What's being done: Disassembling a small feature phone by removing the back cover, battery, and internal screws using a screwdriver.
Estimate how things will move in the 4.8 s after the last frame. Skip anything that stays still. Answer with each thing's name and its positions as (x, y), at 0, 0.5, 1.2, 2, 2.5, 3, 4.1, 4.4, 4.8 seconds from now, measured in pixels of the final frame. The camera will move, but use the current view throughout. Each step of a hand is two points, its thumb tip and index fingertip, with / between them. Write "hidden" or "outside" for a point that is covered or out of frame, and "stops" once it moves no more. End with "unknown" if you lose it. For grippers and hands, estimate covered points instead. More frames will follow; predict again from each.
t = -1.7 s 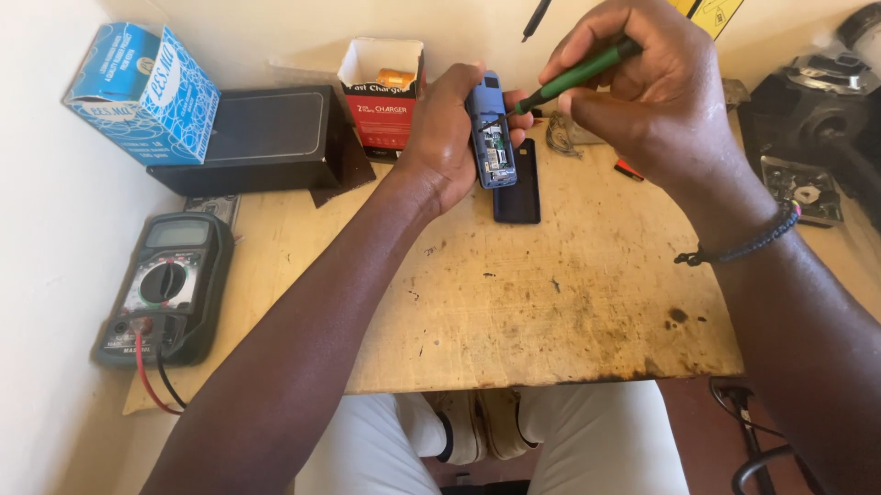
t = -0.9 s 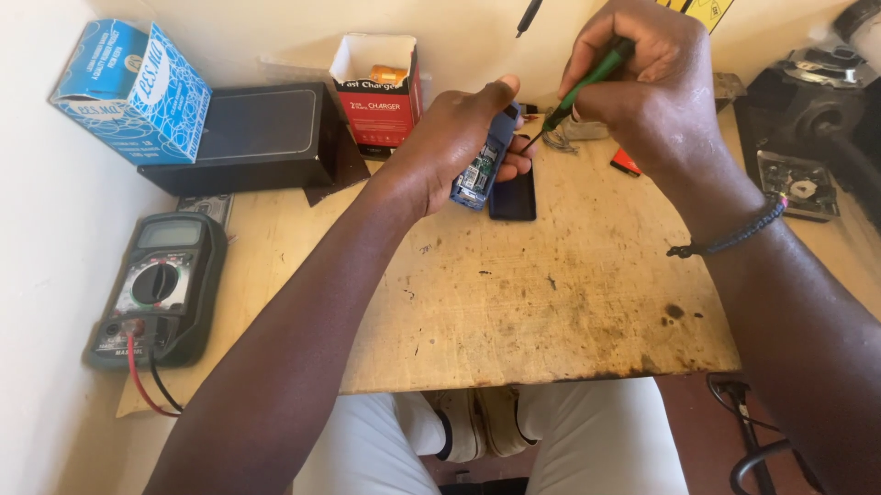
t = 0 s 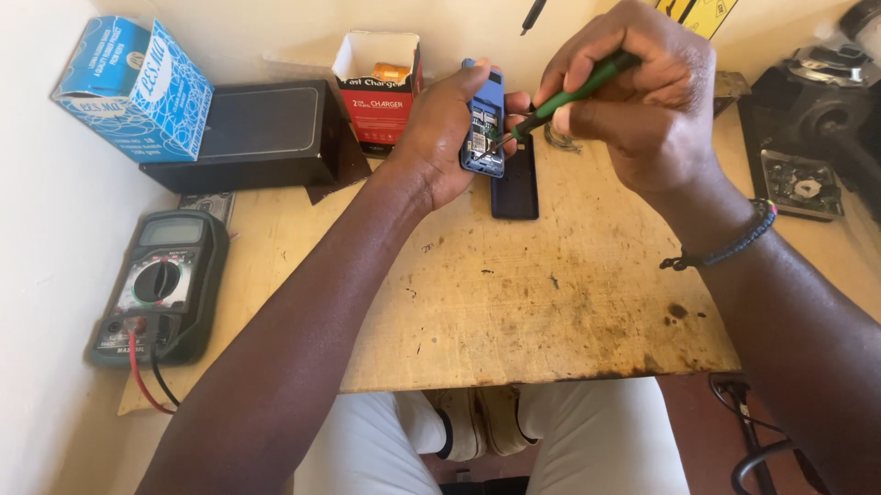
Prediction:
blue feature phone: (485, 124) (483, 122) (482, 125) (478, 125) (477, 124) (478, 126) (481, 141) (488, 148) (484, 120)
green screwdriver: (562, 99) (547, 114) (544, 115) (540, 119) (547, 108) (542, 117) (569, 99) (576, 98) (586, 92)
left hand: (484, 65)/(502, 75) (475, 65)/(492, 75) (475, 66)/(495, 75) (469, 70)/(488, 78) (469, 71)/(486, 79) (470, 72)/(489, 79) (508, 99)/(523, 125) (523, 110)/(528, 144) (497, 62)/(512, 95)
right hand: (549, 120)/(580, 88) (534, 125)/(557, 109) (524, 121)/(535, 98) (531, 85)/(541, 92) (552, 112)/(546, 88) (529, 99)/(539, 94) (561, 101)/(556, 96) (561, 101)/(561, 91) (573, 96)/(582, 81)

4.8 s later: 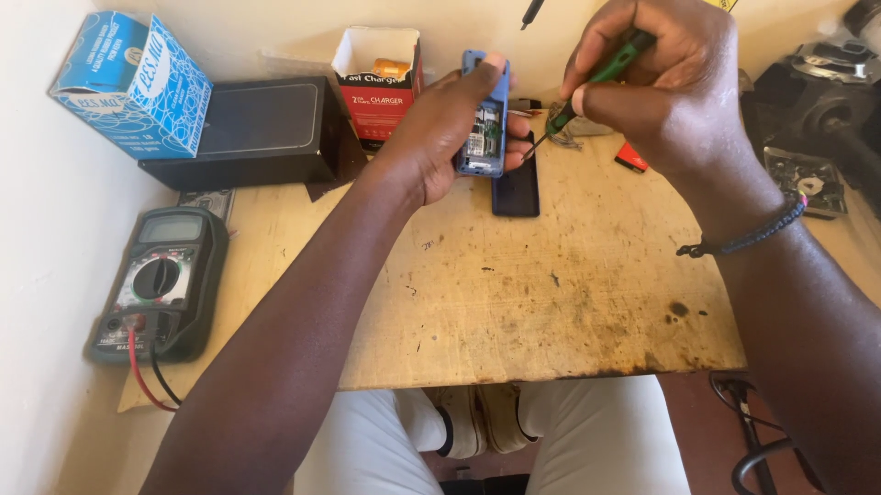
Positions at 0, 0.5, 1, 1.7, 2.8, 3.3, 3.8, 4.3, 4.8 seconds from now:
green screwdriver: (588, 88) (583, 97) (563, 111) (563, 114) (571, 108) (569, 107) (575, 107) (575, 107) (590, 92)
left hand: (498, 58)/(513, 92) (471, 52)/(502, 77) (468, 52)/(498, 80) (465, 53)/(502, 83) (468, 48)/(501, 74) (467, 46)/(499, 65) (470, 47)/(503, 66) (469, 45)/(503, 65) (533, 102)/(530, 117)
right hand: (574, 93)/(584, 77) (574, 97)/(580, 86) (551, 112)/(557, 110) (557, 123)/(525, 93) (562, 91)/(545, 74) (593, 107)/(550, 88) (569, 99)/(554, 80) (579, 106)/(558, 83) (575, 89)/(567, 70)

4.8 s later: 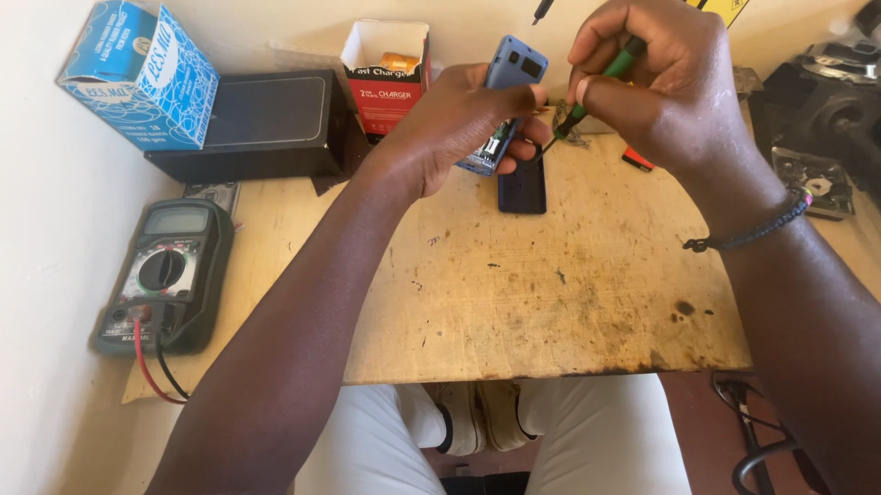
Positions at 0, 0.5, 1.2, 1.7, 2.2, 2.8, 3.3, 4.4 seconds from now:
blue feature phone: (504, 106) (511, 112) (498, 89) (493, 80) (487, 52) (481, 46) (479, 39) (483, 76)
green screwdriver: (600, 85) (606, 76) (612, 72) (623, 186) (608, 213) stops
dark phone back cover: (522, 182) (522, 182) (522, 182) (522, 182) (520, 173) (514, 167) (507, 138) (515, 149)
left hand: (542, 95)/(538, 111) (540, 149)/(543, 120) (494, 127)/(490, 118) (505, 113)/(482, 115) (511, 75)/(483, 93) (509, 46)/(489, 58) (498, 43)/(491, 52) (498, 47)/(487, 66)
right hand: (584, 82)/(577, 63) (602, 69)/(592, 49) (609, 53)/(600, 57) (619, 178)/(620, 184) (530, 163)/(538, 148) (507, 194)/(518, 149) (500, 160)/(487, 115) (518, 126)/(496, 100)

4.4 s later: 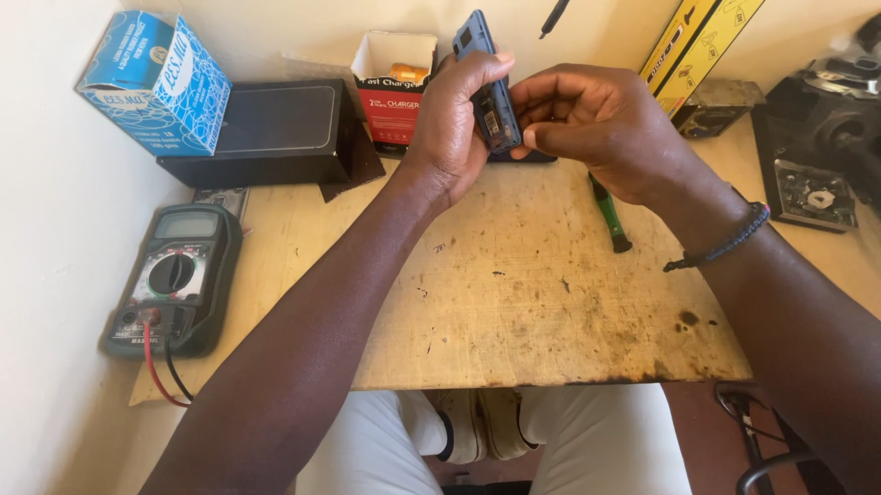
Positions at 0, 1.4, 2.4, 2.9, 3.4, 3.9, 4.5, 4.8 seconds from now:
blue feature phone: (489, 87) (487, 81) (526, 94) (537, 116) (541, 125) (540, 119) (493, 79) (490, 82)
left hand: (503, 58)/(492, 77) (507, 54)/(489, 59) (526, 114)/(539, 81) (570, 153)/(557, 100) (575, 150)/(573, 113) (566, 144)/(568, 116) (514, 76)/(500, 85) (506, 78)/(527, 75)
right hand: (522, 135)/(501, 110) (510, 139)/(487, 88) (550, 120)/(538, 21) (560, 110)/(541, 54) (565, 92)/(564, 58) (571, 94)/(555, 60) (545, 112)/(519, 47) (538, 115)/(507, 56)

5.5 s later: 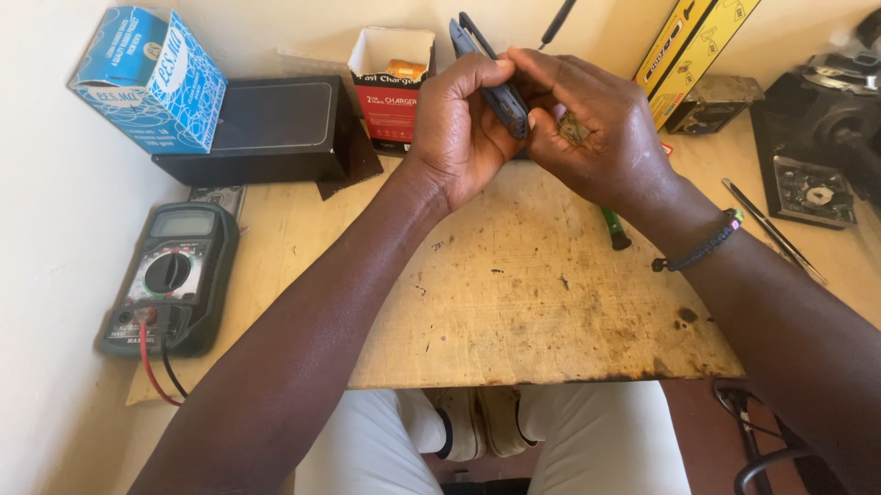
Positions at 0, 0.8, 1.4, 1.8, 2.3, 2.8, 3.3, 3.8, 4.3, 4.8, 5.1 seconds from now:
blue feature phone: (490, 80) (482, 68) (489, 73) (523, 61) (511, 81) (502, 100) (506, 101) (504, 102) (506, 102) (505, 97) (500, 87)
left hand: (508, 70)/(524, 69) (497, 51)/(508, 57) (508, 70)/(512, 57) (542, 112)/(551, 27) (489, 85)/(488, 50) (485, 52)/(505, 76) (485, 50)/(507, 84) (481, 49)/(501, 82) (486, 58)/(493, 73) (505, 53)/(481, 36) (503, 51)/(485, 26)
right hand: (541, 108)/(513, 51) (525, 119)/(516, 55) (537, 126)/(520, 65) (547, 98)/(537, 8) (526, 122)/(534, 39) (551, 116)/(518, 72) (551, 97)/(519, 75) (544, 96)/(521, 81) (538, 108)/(526, 93) (537, 126)/(546, 123) (535, 134)/(538, 122)

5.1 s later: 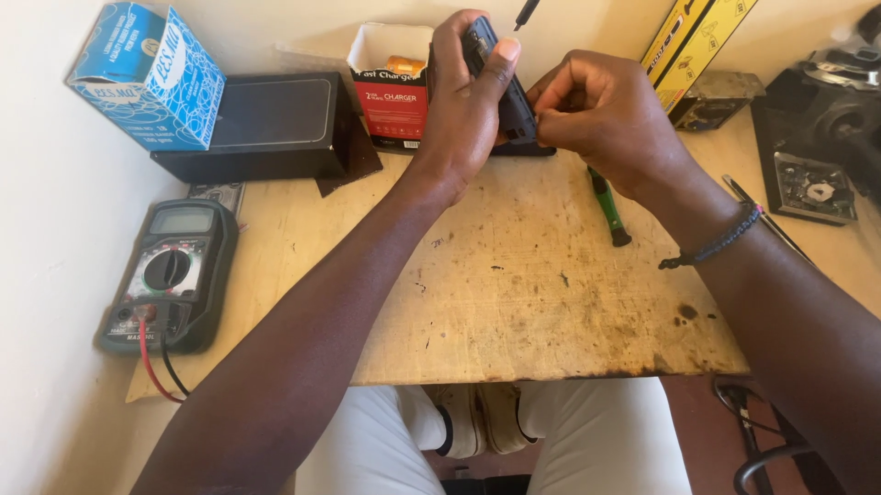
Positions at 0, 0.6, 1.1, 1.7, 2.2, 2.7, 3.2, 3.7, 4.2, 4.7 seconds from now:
blue feature phone: (502, 84) (514, 76) (515, 73) (533, 90) (537, 94) (532, 92) (505, 71) (507, 75) (533, 100) (538, 107)
left hand: (506, 47)/(487, 22) (522, 70)/(515, 15) (558, 134)/(526, 3) (564, 153)/(540, 23) (555, 150)/(549, 26) (561, 140)/(539, 16) (537, 96)/(486, 6) (532, 107)/(502, 11) (554, 144)/(539, 12) (561, 157)/(520, 12)
right hand: (538, 131)/(541, 118) (536, 106)/(539, 98) (544, 113)/(523, 88) (555, 102)/(530, 74) (550, 102)/(531, 61) (550, 84)/(525, 47) (547, 130)/(515, 50) (549, 128)/(516, 54) (549, 85)/(533, 65) (553, 90)/(526, 46)

